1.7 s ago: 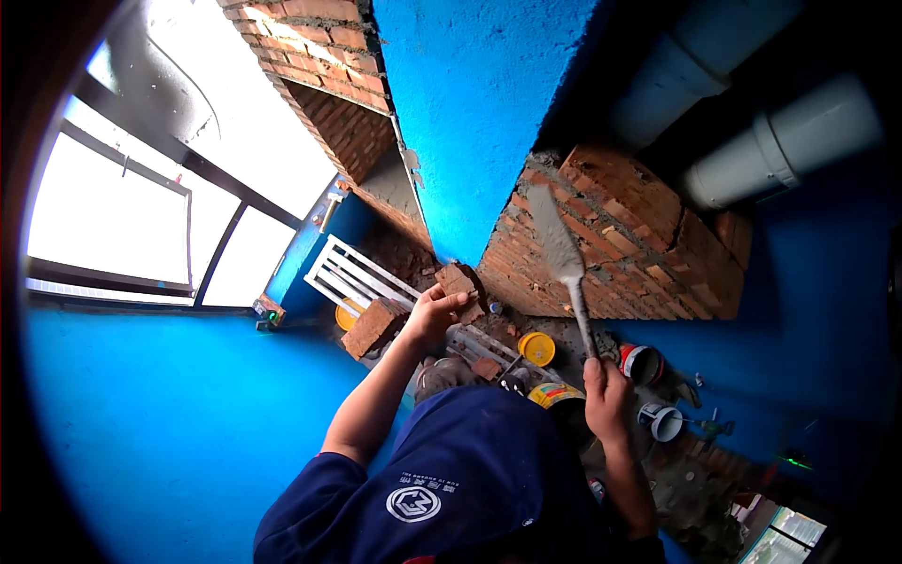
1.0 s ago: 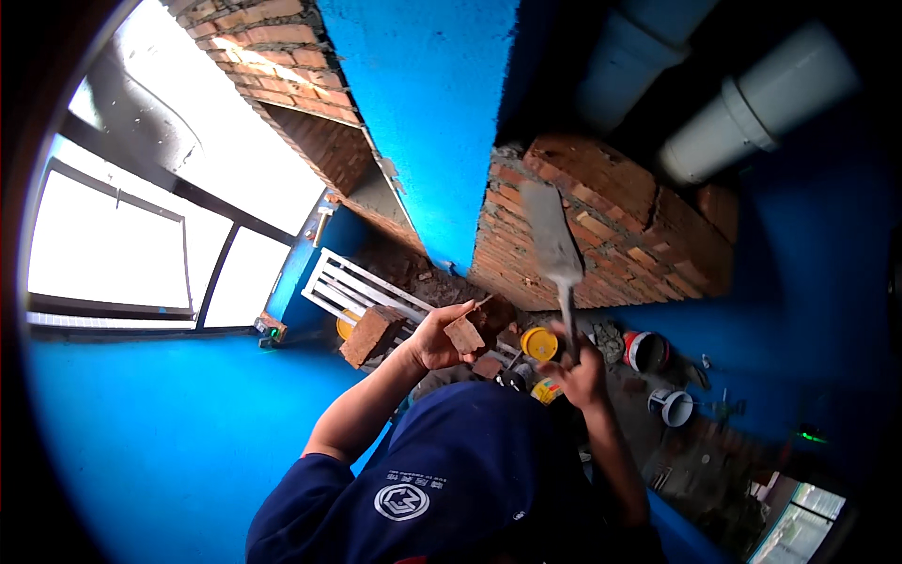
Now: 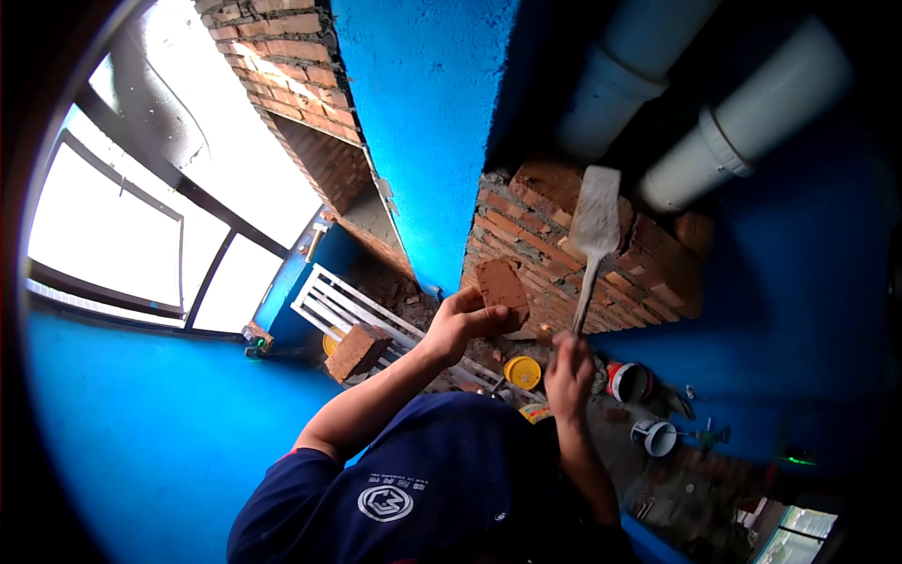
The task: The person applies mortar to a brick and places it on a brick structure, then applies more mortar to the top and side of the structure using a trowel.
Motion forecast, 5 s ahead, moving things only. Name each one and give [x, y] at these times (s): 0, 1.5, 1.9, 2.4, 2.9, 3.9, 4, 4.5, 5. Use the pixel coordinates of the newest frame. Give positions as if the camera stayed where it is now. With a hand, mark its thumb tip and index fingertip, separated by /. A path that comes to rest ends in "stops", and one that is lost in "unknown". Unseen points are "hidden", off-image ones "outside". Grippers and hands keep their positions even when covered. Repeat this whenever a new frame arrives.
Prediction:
small red brick piece: [502, 289] [481, 249] [506, 161] [499, 157] [494, 161] [488, 171] stops
narrow metal brick trowel: [593, 257] [524, 352] [524, 355] [517, 357] [510, 357] [544, 336] [573, 308] [595, 166] [562, 186]
left hand: [503, 308]/[504, 292] [471, 262]/[479, 236] [515, 183]/[509, 178] [494, 159]/[493, 160] [486, 147]/[481, 155] [502, 176]/[490, 156] stops
right hand: [564, 342]/[556, 345] [537, 404]/[538, 410] [534, 407]/[534, 415] [528, 405]/[525, 416] [523, 404]/[521, 415] [558, 407]/[558, 406] [585, 393]/[582, 386] [639, 252]/[633, 225] [620, 238]/[612, 214]

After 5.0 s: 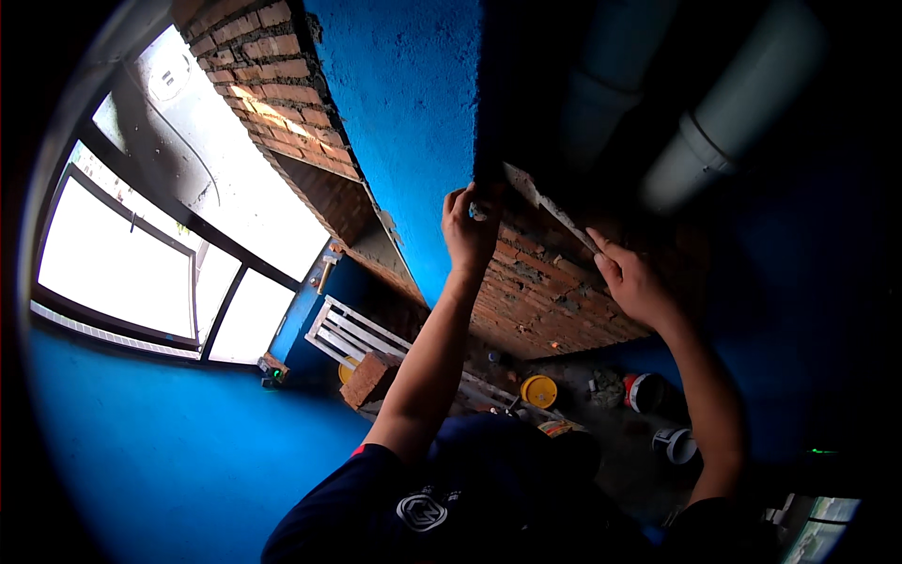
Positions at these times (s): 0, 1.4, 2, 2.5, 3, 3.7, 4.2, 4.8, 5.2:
narrow metal brick trowel: [548, 206] [557, 200] [561, 196] [573, 170] [569, 181] [539, 285] [524, 244] [544, 240] [598, 269]
left hand: [491, 200]/[479, 185] [465, 193]/[466, 182] [481, 192]/[469, 188] [485, 193]/[473, 188] [484, 192]/[472, 189] [441, 227]/[434, 237] [405, 376]/[399, 384] [408, 387]/[404, 395] [404, 398]/[401, 407]
right hand: [608, 251]/[599, 228] [611, 250]/[598, 230] [618, 243]/[605, 219] [624, 240]/[611, 219] [620, 241]/[606, 222] [581, 321]/[591, 324] [562, 280]/[576, 267] [585, 284]/[595, 279] [629, 324]/[636, 327]

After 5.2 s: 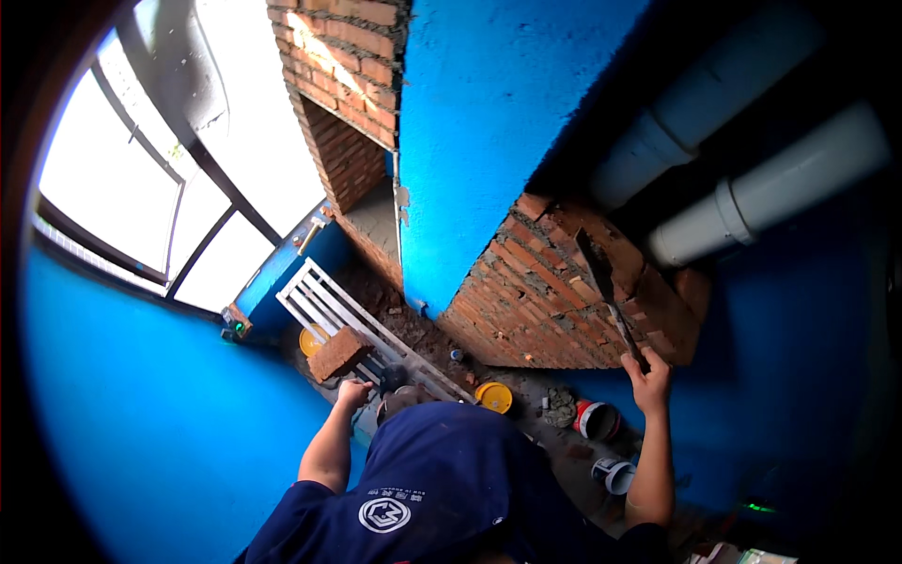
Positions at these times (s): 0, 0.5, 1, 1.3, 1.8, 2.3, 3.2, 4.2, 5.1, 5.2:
narrow metal brick trowel: [609, 296] [615, 223] [594, 244] [581, 236] [556, 282] [563, 287] [436, 362] [428, 372] [411, 361] [409, 359]
left hand: [373, 382]/[368, 389] [408, 337]/[403, 342] [502, 203]/[487, 209] [531, 194]/[504, 196] [527, 193]/[508, 195] [517, 189]/[503, 191] [439, 370]/[433, 381] [417, 386]/[410, 389] [396, 381]/[393, 376] [407, 381]/[415, 371]
right hand: [628, 353]/[632, 356] [617, 302]/[610, 326] [614, 320]/[600, 338] [614, 302]/[611, 317] [576, 326]/[580, 337] [587, 330]/[591, 342] [490, 451]/[484, 450] [491, 491]/[485, 499] [494, 493]/[501, 490] [511, 498]/[502, 499]

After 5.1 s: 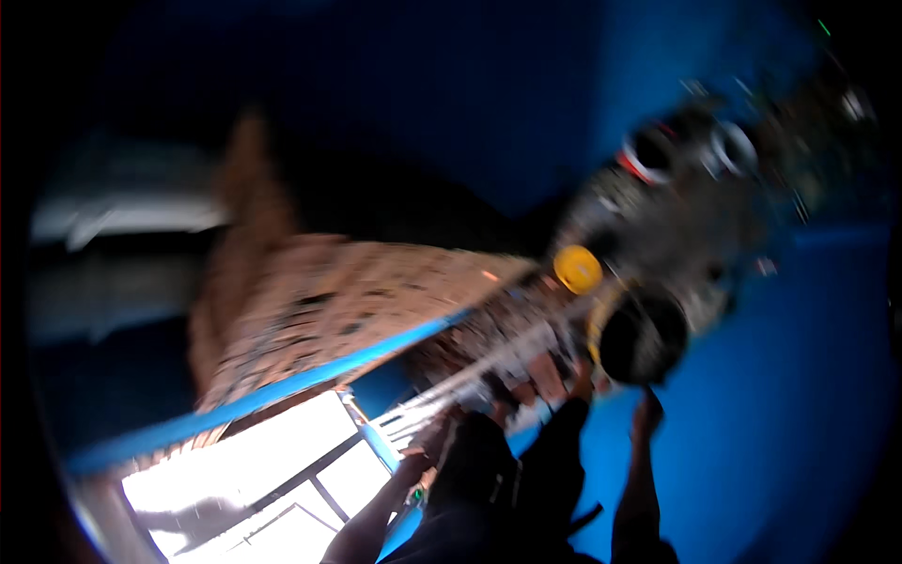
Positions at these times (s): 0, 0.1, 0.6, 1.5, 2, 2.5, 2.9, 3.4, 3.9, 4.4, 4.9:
narrow metal brick trowel: [425, 435] [423, 437] [381, 470] [231, 221] [215, 279] [255, 378] [402, 453] [381, 488] [399, 419] [397, 436] [396, 452]
green-handled flat trowel: [651, 364] [650, 377] [353, 395] [186, 155] [160, 279] [640, 319] [667, 364] [650, 328] [648, 372] [634, 422] [304, 137]
left hand: [438, 459]/[435, 456] [443, 448]/[440, 433] [368, 519]/[382, 503] [278, 294]/[270, 302] [268, 368]/[260, 357] [292, 451]/[280, 446] [394, 492]/[385, 488] [375, 516]/[370, 518] [386, 455]/[386, 450] [408, 473]/[400, 462] [407, 482]/[405, 481]
right hand: [641, 398]/[643, 388] [647, 404]/[641, 414] [556, 497]/[519, 446] [252, 248]/[267, 198] [290, 390]/[319, 344] [615, 418]/[633, 395] [652, 395]/[653, 394] [627, 353]/[627, 370] [619, 405]/[619, 405] [626, 454]/[628, 464] [463, 225]/[477, 157]

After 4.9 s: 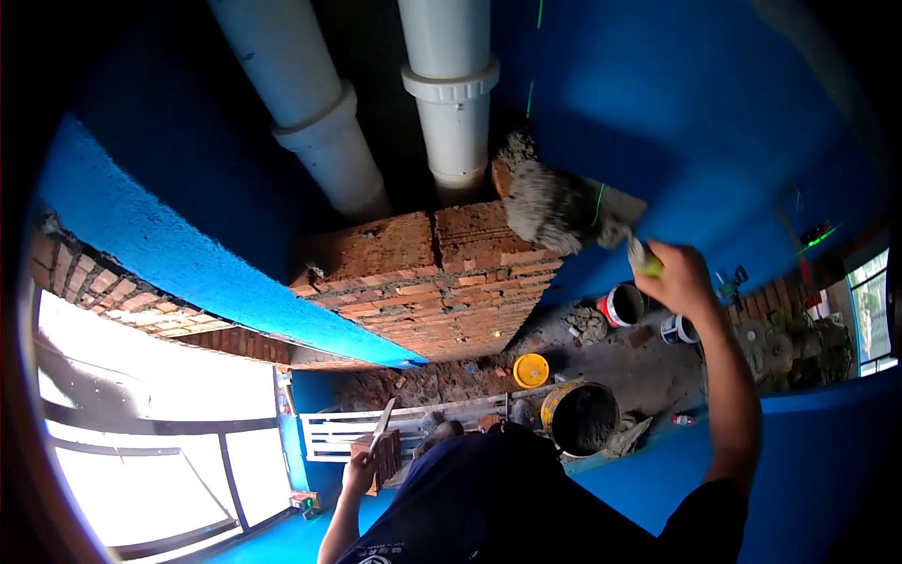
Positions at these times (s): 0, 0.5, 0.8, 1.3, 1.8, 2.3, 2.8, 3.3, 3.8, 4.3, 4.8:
narrow metal brick trowel: [379, 431] [372, 428] [368, 426] [361, 423] [353, 459] [357, 437] [374, 444] [379, 480] [361, 468] [341, 453] [367, 476]
green-handled flat trowel: [599, 219] [563, 201] [616, 386] [597, 452] [577, 419] [587, 427] [613, 364] [452, 208] [604, 337] [586, 439] [591, 428]
left hand: [379, 461]/[373, 461] [382, 479]/[378, 484] [405, 454]/[399, 457] [353, 446]/[348, 450] [345, 475]/[335, 481] [346, 459]/[341, 458] [377, 465]/[365, 470] [390, 498]/[386, 506] [381, 499]/[378, 504] [337, 484]/[337, 479] [354, 498]/[351, 497]
right hand: [635, 274]/[644, 261] [580, 275]/[597, 264] [595, 409]/[605, 410] [590, 459]/[586, 476] [573, 424]/[563, 432] [577, 444]/[569, 448] [634, 405]/[632, 429] [488, 243]/[516, 219] [612, 379]/[614, 382] [577, 448]/[578, 455] [561, 436]/[552, 444]

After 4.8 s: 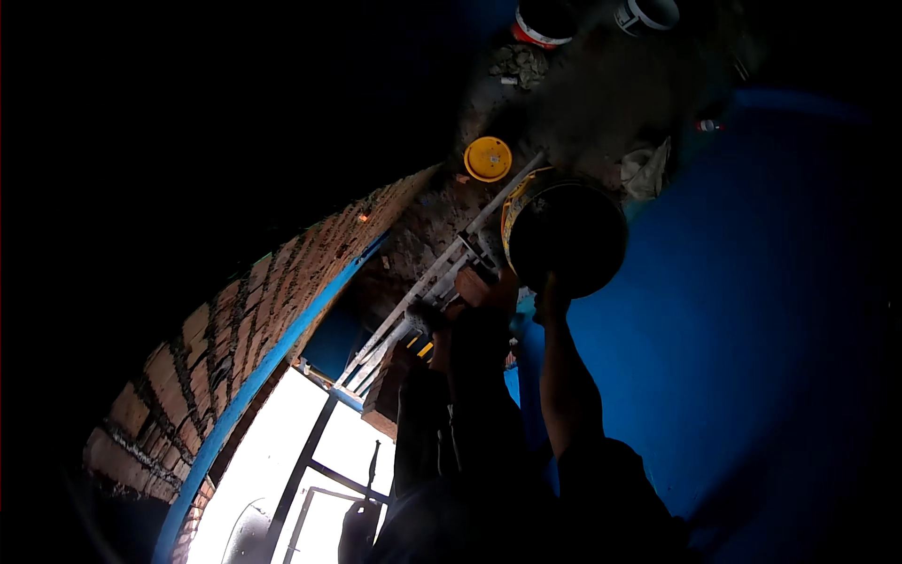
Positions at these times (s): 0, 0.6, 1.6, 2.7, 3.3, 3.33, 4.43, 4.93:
narrow metal brick trowel: [371, 479] [370, 443] [401, 444] [389, 436] [380, 435] [380, 433] [362, 431] [431, 454]
green-handled flat trowel: [577, 266] [554, 281] hidden [179, 554] [135, 549] [133, 549] hidden hidden
left hand: [373, 512]/[371, 511] [382, 459]/[380, 454] [417, 455]/[422, 460] [400, 440]/[405, 446] [385, 437]/[394, 439] [385, 437]/[396, 437] [372, 433]/[375, 438] [438, 456]/[447, 462]
right hand: [551, 273]/[545, 286] [594, 343]/[594, 322] unknown

